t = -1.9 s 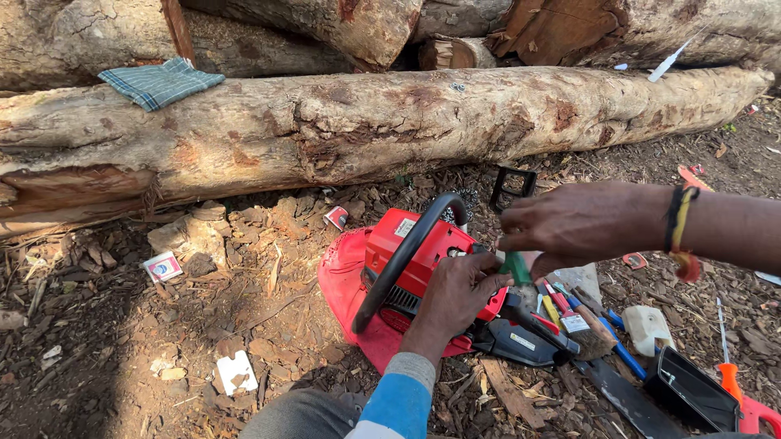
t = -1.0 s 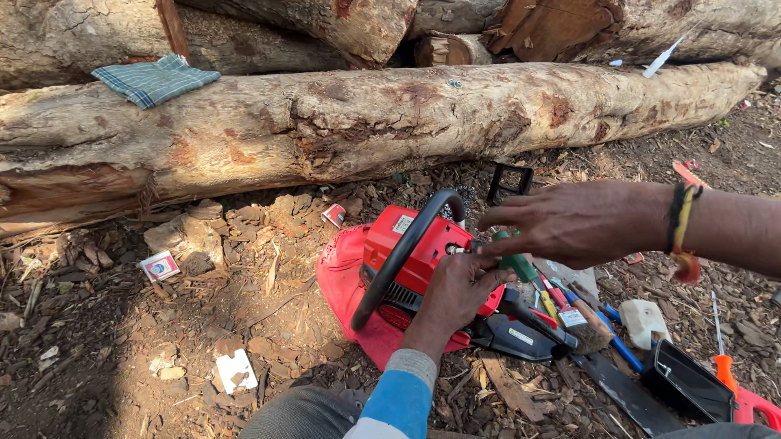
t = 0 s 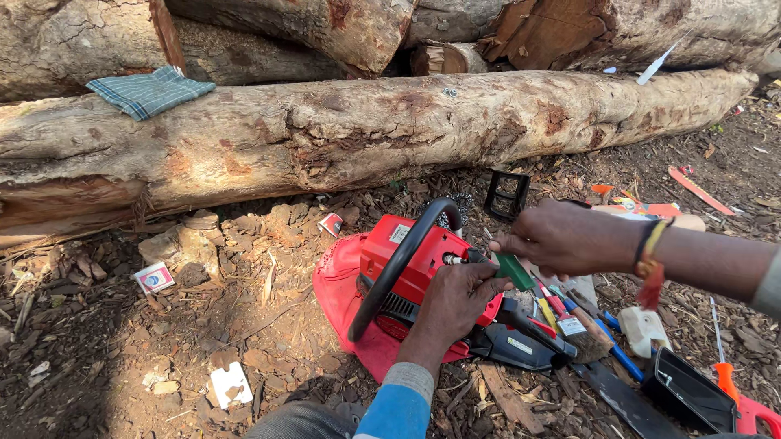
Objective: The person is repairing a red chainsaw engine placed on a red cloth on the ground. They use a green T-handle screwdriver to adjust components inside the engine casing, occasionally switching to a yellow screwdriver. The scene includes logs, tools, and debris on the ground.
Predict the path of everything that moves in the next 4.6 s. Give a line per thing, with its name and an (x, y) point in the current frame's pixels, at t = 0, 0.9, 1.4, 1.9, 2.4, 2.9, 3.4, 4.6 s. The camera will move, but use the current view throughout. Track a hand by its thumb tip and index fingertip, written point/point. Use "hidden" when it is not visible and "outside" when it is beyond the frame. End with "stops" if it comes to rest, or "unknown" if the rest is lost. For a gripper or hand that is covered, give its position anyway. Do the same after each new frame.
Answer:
green T-handle screwdriver: (512, 268) (503, 272) (510, 266) (505, 266) (504, 266) (492, 261) (508, 273) (503, 268)
left hand: (510, 283)/(499, 276) (505, 287)/(496, 278) (505, 285)/(491, 281) (506, 284)/(485, 289) stops
right hand: (496, 243)/(539, 264) (518, 287)/(516, 249) (514, 297)/(481, 258) (525, 259)/(469, 261) (514, 262)/(461, 238) (484, 265)/(536, 274) (525, 301)/(486, 253) (503, 268)/(472, 230)

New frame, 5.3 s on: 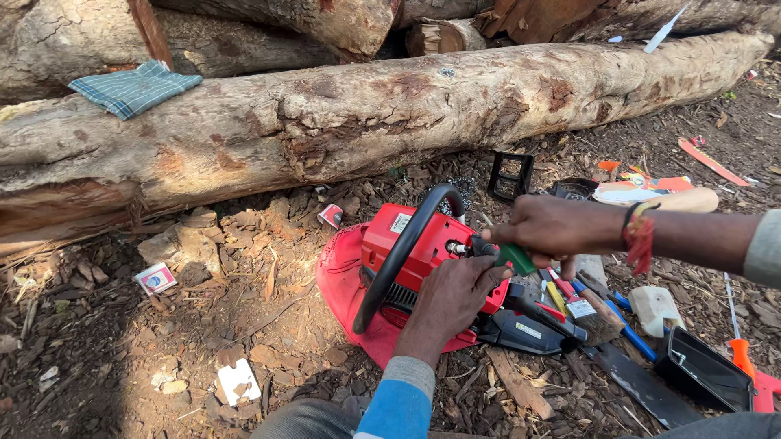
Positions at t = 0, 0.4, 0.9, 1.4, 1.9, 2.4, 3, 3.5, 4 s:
left hand: (509, 271)/(493, 274) (509, 271)/(490, 274) (509, 274)/(495, 278) (503, 278)/(491, 275) (448, 305)/(441, 242) (449, 303)/(442, 241) (452, 307)/(441, 244) (452, 303)/(442, 241) (447, 303)/(440, 241)
right hand: (480, 231)/(536, 267) (537, 269)/(487, 236) (475, 247)/(528, 266) (541, 252)/(487, 254) (521, 284)/(511, 238) (506, 212)/(518, 203) (527, 268)/(488, 234) (475, 244)/(465, 195) (540, 250)/(483, 248)

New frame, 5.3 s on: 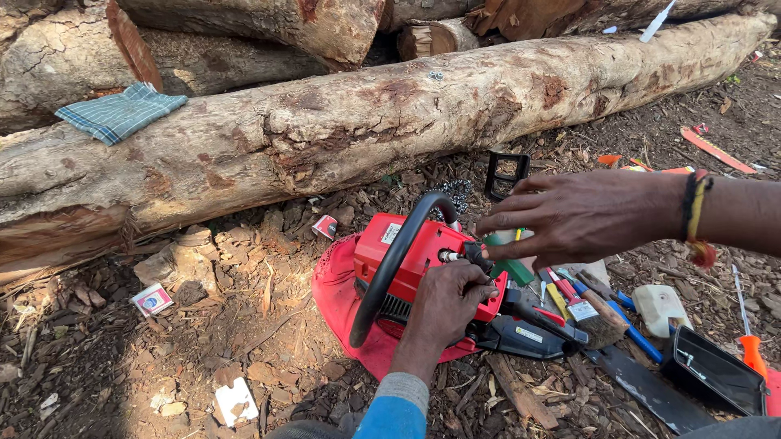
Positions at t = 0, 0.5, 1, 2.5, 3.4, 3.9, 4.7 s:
green T-handle screwdriver: (509, 261) (483, 256) (484, 261) (500, 263) (481, 252) (496, 261) (488, 267)
right hand: (541, 275)/(490, 255) (482, 272)/(525, 254) (455, 268)/(465, 267) (523, 287)/(475, 245) (474, 271)/(509, 253) (456, 269)/(428, 268) (479, 232)/(496, 206)

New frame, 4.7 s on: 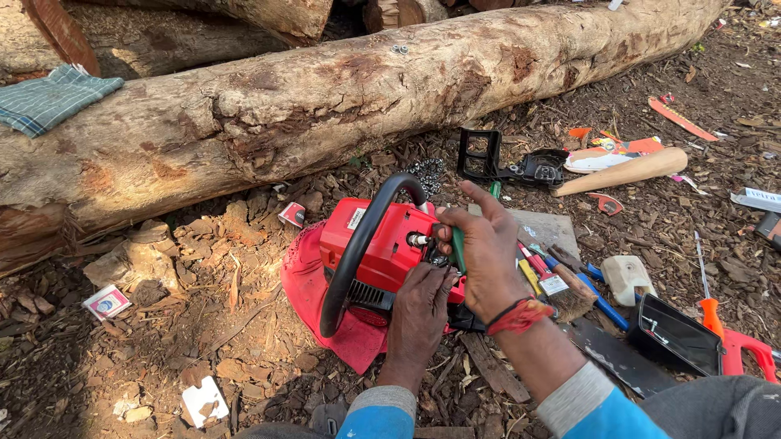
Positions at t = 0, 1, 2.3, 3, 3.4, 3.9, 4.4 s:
green T-handle screwdriver: (459, 248) (492, 207) (517, 284) (500, 291) (452, 254) (388, 243) (421, 164)
left hand: (452, 277)/(448, 272) (486, 274)/(469, 285) (501, 347)/(486, 349) (487, 356)/(479, 353) (462, 326)/(465, 312) (436, 288)/(433, 279) (422, 225)/(430, 229)
right hand: (447, 213)/(464, 185) (663, 294)/(648, 282) (654, 342)/(647, 335) (665, 303)/(666, 315) (684, 273)/(666, 267) (701, 271)/(683, 269) (557, 234)/(550, 233)

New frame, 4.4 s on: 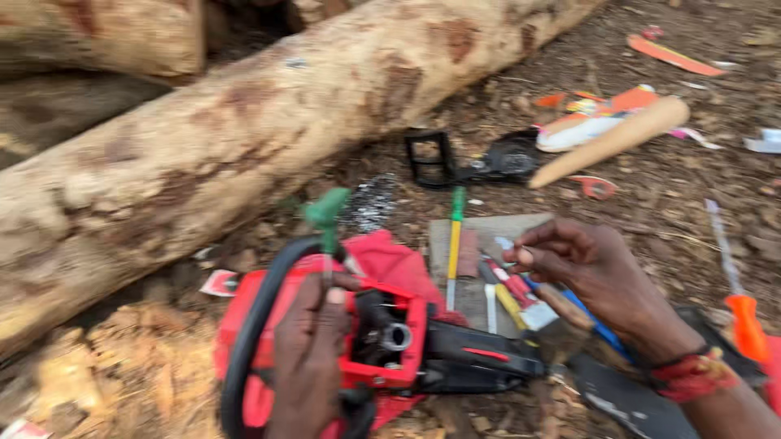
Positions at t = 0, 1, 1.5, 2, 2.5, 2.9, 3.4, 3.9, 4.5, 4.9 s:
green T-handle screwdriver: (327, 213) (335, 196) (361, 193) (370, 205) (367, 204) (369, 203) (366, 204) (355, 209) (322, 219) (337, 214)
small silver screw: (509, 267) (436, 300) (420, 274) (427, 321) hidden hidden hidden hidden hidden hidden
left hand: (341, 294)/(356, 292) (343, 264)/(361, 269) (350, 250)/(353, 266) (359, 261)/(358, 277) (360, 260)/(359, 274) (360, 259)/(361, 273) (357, 256)/(358, 269) (345, 266)/(347, 276) (326, 248)/(328, 254) (332, 264)/(336, 261)
right hand: (526, 257)/(520, 254) (451, 306)/(439, 290) (427, 274)/(421, 267) (437, 325)/(430, 317) (445, 324)/(438, 316) (441, 324)/(439, 313) (430, 325)/(428, 307) (444, 327)/(448, 307) (639, 346)/(662, 351) (621, 332)/(655, 323)

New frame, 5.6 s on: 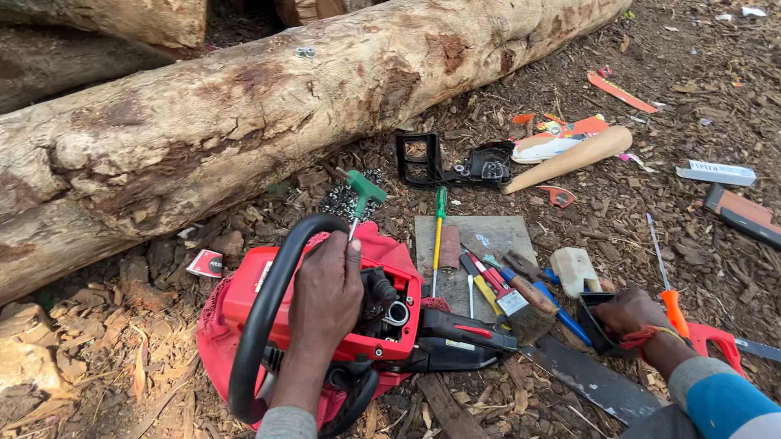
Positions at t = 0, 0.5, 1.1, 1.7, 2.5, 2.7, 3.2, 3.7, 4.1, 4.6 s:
green T-handle screwdriver: (365, 190) (367, 189) (367, 185) (370, 182) (371, 183) (372, 183) (372, 181) (494, 218) (443, 233) (436, 233)
left hand: (356, 241)/(348, 252) (357, 240)/(349, 251) (358, 234)/(354, 252) (361, 231)/(359, 245) (361, 232)/(362, 244) (361, 232)/(362, 240) (362, 229)/(363, 242) (453, 273)/(456, 262) (425, 278)/(416, 273) (424, 274)/(418, 265)
right hand: (581, 306)/(601, 319) (594, 302)/(597, 301) (618, 286)/(632, 289) (422, 327)/(412, 315) (416, 332)/(412, 320) (412, 330)/(413, 317) (424, 329)/(416, 317) (463, 248)/(447, 230) (429, 270)/(420, 253) (424, 269)/(419, 252)

